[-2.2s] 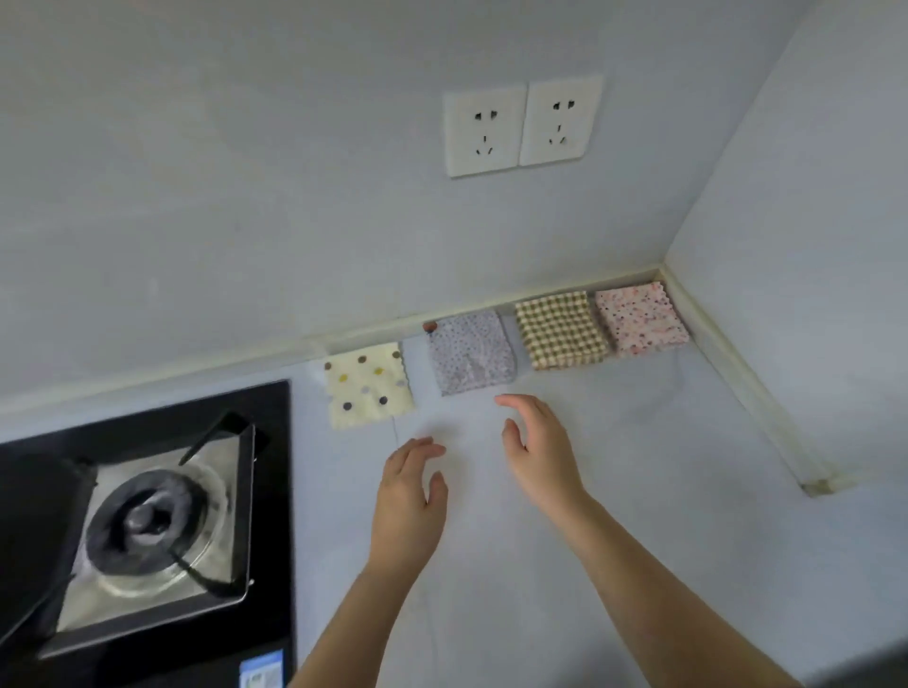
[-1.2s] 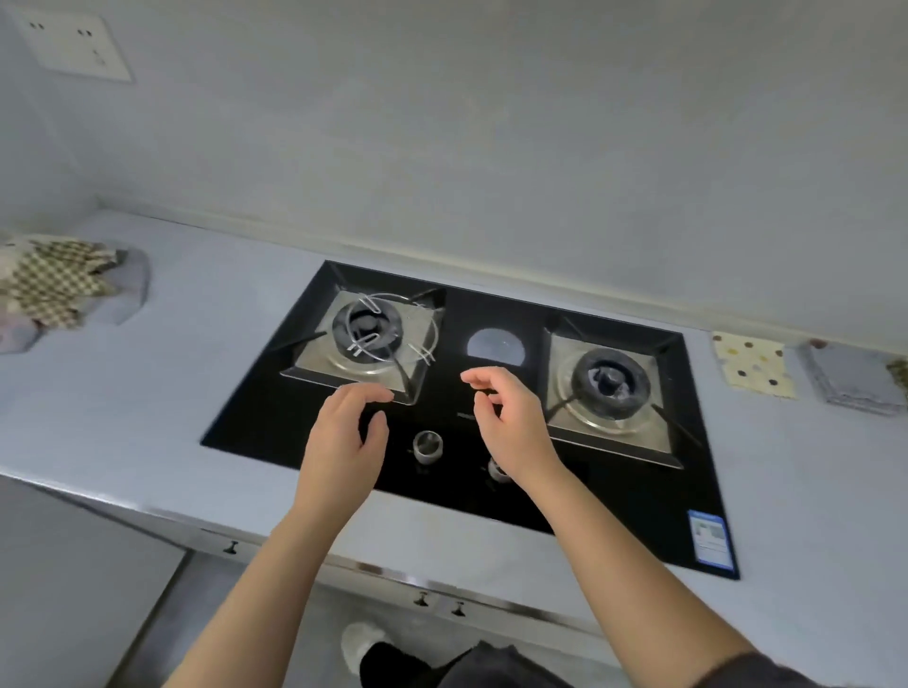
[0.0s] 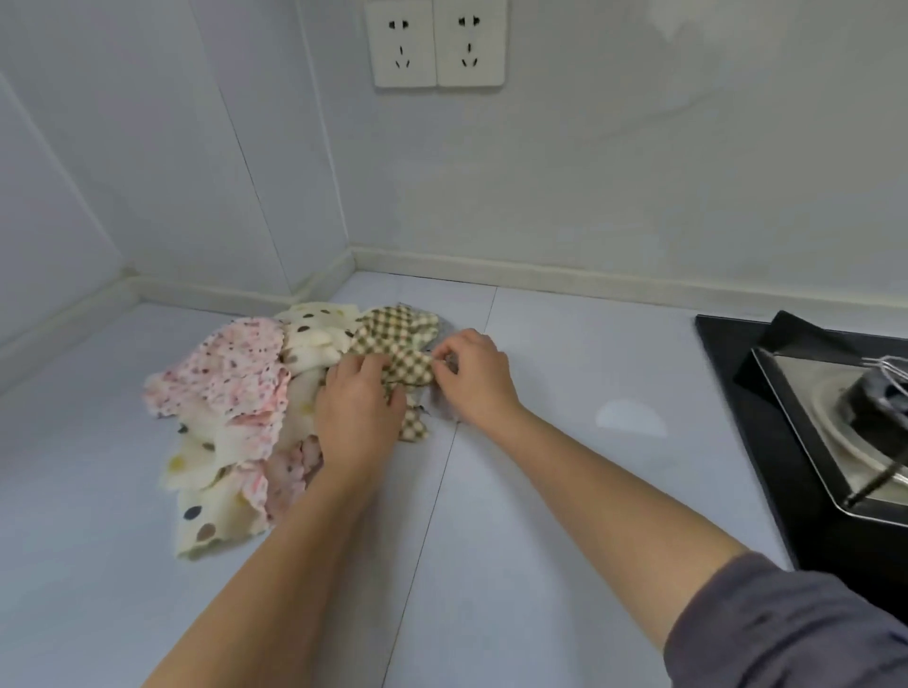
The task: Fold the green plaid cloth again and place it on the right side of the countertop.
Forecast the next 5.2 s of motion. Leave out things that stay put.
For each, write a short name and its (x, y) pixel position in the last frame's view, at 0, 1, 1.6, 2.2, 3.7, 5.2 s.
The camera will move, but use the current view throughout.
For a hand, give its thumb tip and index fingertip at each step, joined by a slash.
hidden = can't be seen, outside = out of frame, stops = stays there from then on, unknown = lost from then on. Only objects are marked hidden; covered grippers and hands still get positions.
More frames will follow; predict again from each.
green plaid cloth: (394, 348) (565, 597) (593, 671) outside outside (605, 647)
left hand: (393, 388)/(382, 370) (496, 448)/(517, 443) (467, 437)/(461, 430) (522, 486)/(502, 477) (486, 524)/(481, 533) (459, 531)/(485, 514)
right hand: (439, 361)/(432, 360) (665, 423)/(647, 409) (638, 461)/(620, 455) (686, 492)/(654, 436) (603, 506)/(595, 466) (666, 529)/(638, 511)

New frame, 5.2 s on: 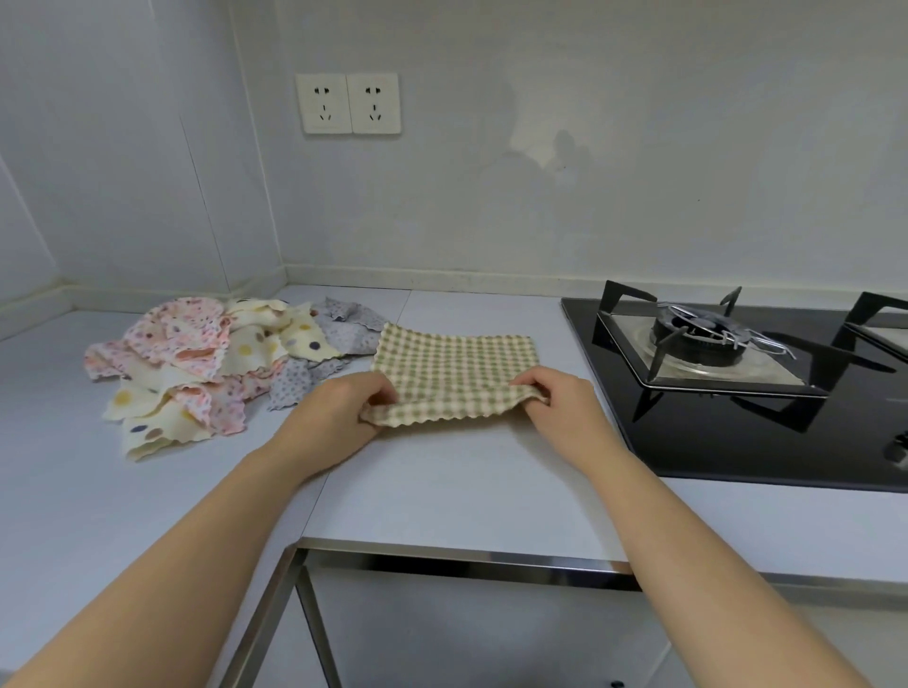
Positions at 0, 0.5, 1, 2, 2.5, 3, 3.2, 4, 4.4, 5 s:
green plaid cloth: (454, 376) (461, 394) (456, 410) (458, 403) (472, 400) (465, 384) (469, 380) (474, 357) (471, 378) (466, 396)
left hand: (377, 419)/(396, 401) (383, 356)/(373, 386) (365, 369)/(361, 396) (364, 366)/(360, 372) (458, 405)/(454, 373) (431, 381)/(435, 385) (452, 418)/(447, 406) (424, 400)/(439, 354) (428, 400)/(442, 389) (431, 366)/(429, 373)
right hand: (528, 398)/(509, 389) (542, 363)/(556, 389) (546, 360)/(556, 387) (539, 360)/(547, 371) (502, 376)/(501, 378) (500, 376)/(482, 361) (522, 375)/(493, 350) (504, 370)/(498, 383) (506, 406)/(488, 382) (512, 376)/(513, 381)

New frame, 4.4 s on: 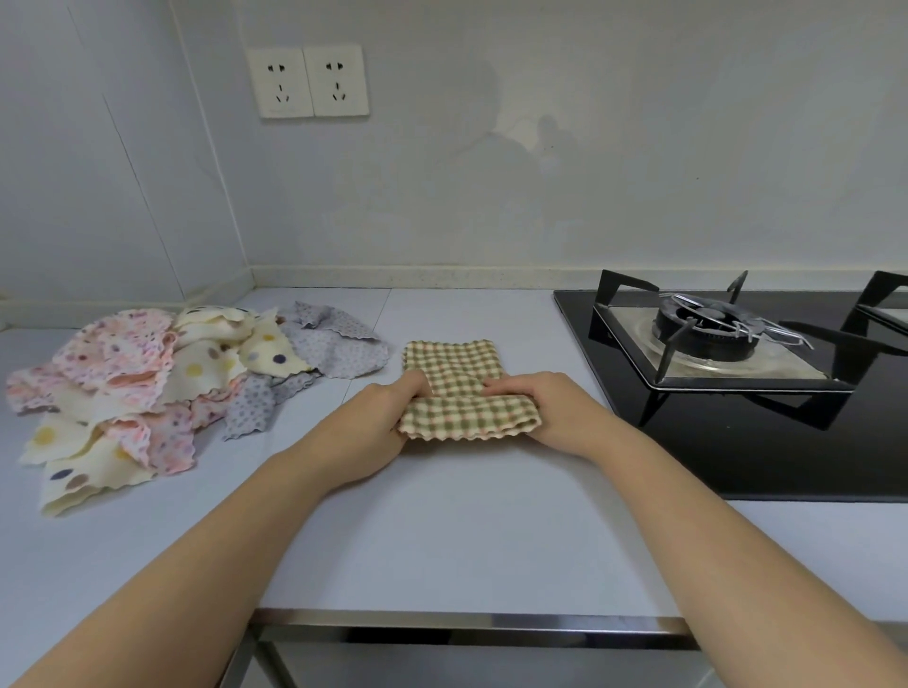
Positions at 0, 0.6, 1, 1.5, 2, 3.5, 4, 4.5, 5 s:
green plaid cloth: (458, 390) (453, 411) (445, 409) (447, 418) (437, 430) (426, 375) (454, 424) (451, 396) (443, 413)
left hand: (410, 419)/(424, 406) (411, 378)/(410, 386) (386, 370)/(385, 369) (433, 403)/(417, 364) (431, 398)/(421, 382) (399, 307)/(392, 325) (445, 360)/(439, 371) (411, 328)/(404, 353) (390, 349)/(394, 373)
right hand: (499, 420)/(477, 393) (504, 385)/(506, 390) (496, 373)/(494, 377) (482, 377)/(492, 379) (456, 406)/(478, 387) (462, 377)/(457, 360) (479, 349)/(477, 363) (471, 370)/(477, 362) (484, 361)/(508, 390)

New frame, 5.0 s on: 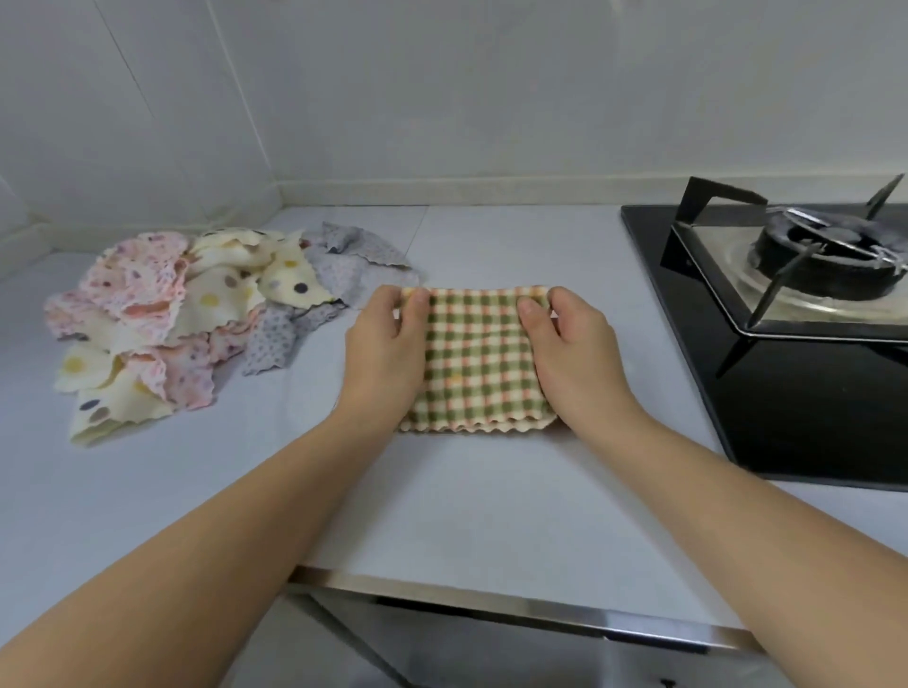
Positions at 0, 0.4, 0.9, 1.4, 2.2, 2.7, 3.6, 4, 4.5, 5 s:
green plaid cloth: (475, 359) (490, 331) outside hidden outside outside outside outside outside outside
left hand: (414, 283)/(419, 311) (447, 274)/(448, 301) outside unknown
right hand: (527, 298)/(554, 336) (535, 294)/(518, 302) outside unknown

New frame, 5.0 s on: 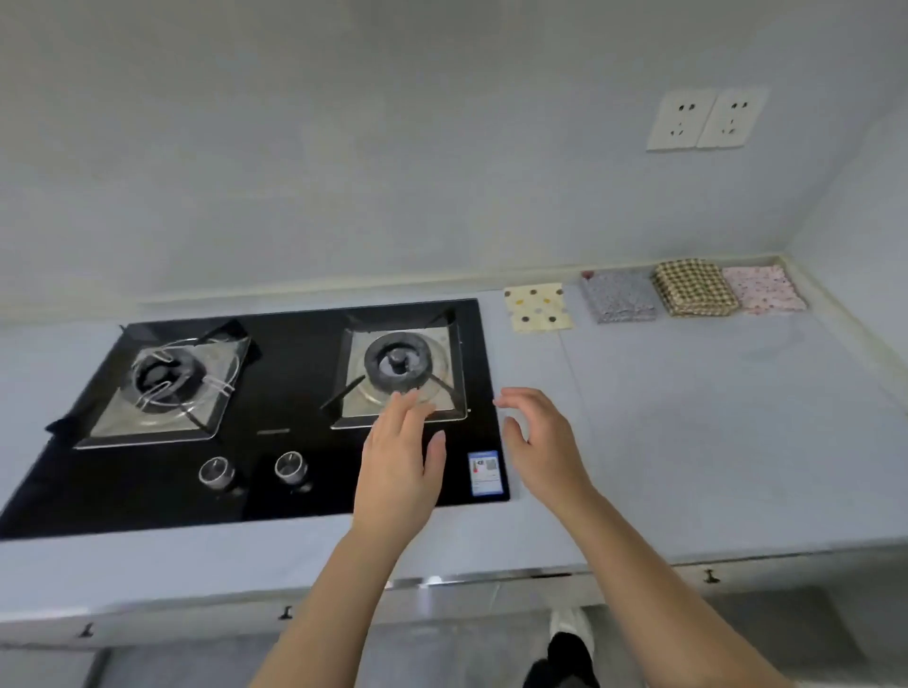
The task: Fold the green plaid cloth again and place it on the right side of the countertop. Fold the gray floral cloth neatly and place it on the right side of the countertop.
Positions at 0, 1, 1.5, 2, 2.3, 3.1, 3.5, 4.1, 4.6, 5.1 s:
left hand: (439, 433)/(436, 405) outside outside outside outside outside outside outside outside outside
right hand: (507, 418)/(492, 402) outside outside outside outside outside outside outside outside outside

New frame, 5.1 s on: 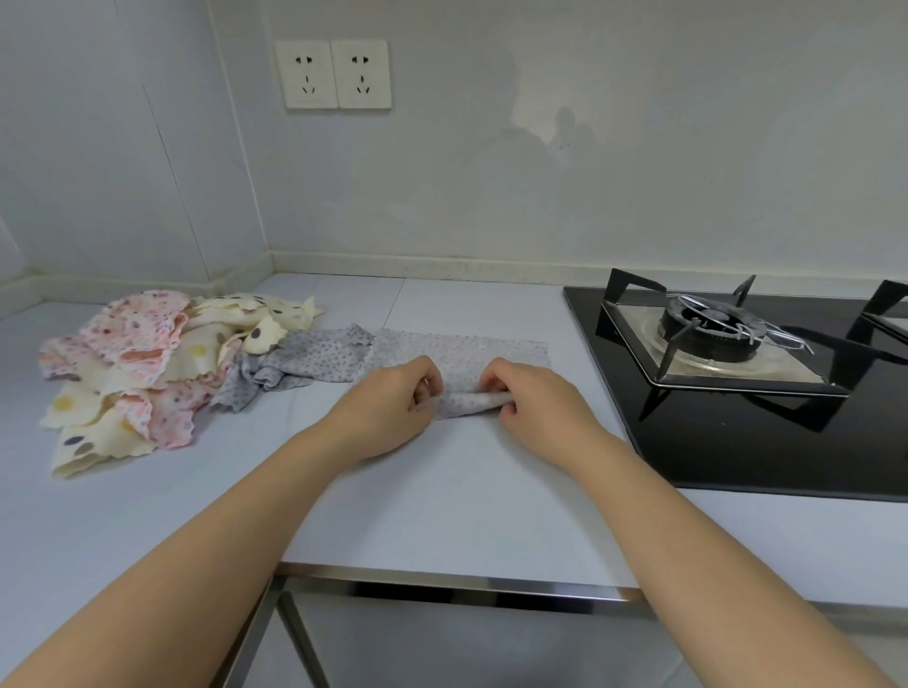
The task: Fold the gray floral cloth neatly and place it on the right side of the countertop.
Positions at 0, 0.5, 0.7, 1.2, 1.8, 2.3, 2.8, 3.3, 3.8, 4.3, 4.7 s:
gray floral cloth: (461, 376) (443, 371) (438, 369) (441, 367) (456, 368) (464, 417) (466, 400) (471, 401) (466, 406) (453, 382) (459, 369)
left hand: (430, 403)/(440, 392) (379, 367)/(390, 366) (362, 347)/(373, 345) (362, 334)/(375, 329) (347, 323)/(360, 319) (384, 390)/(383, 403) (378, 351)/(374, 366) (386, 375)/(397, 351) (384, 374)/(374, 368) (370, 344)/(363, 334) (356, 320)/(371, 326)
right hand: (514, 403)/(482, 386) (491, 398)/(495, 371) (503, 381)/(506, 357) (507, 366)/(513, 357) (539, 341)/(525, 343) (540, 388)/(532, 401) (543, 354)/(555, 379) (542, 363)/(551, 347) (550, 375)/(552, 375) (544, 359)/(552, 346) (556, 328)/(541, 325)

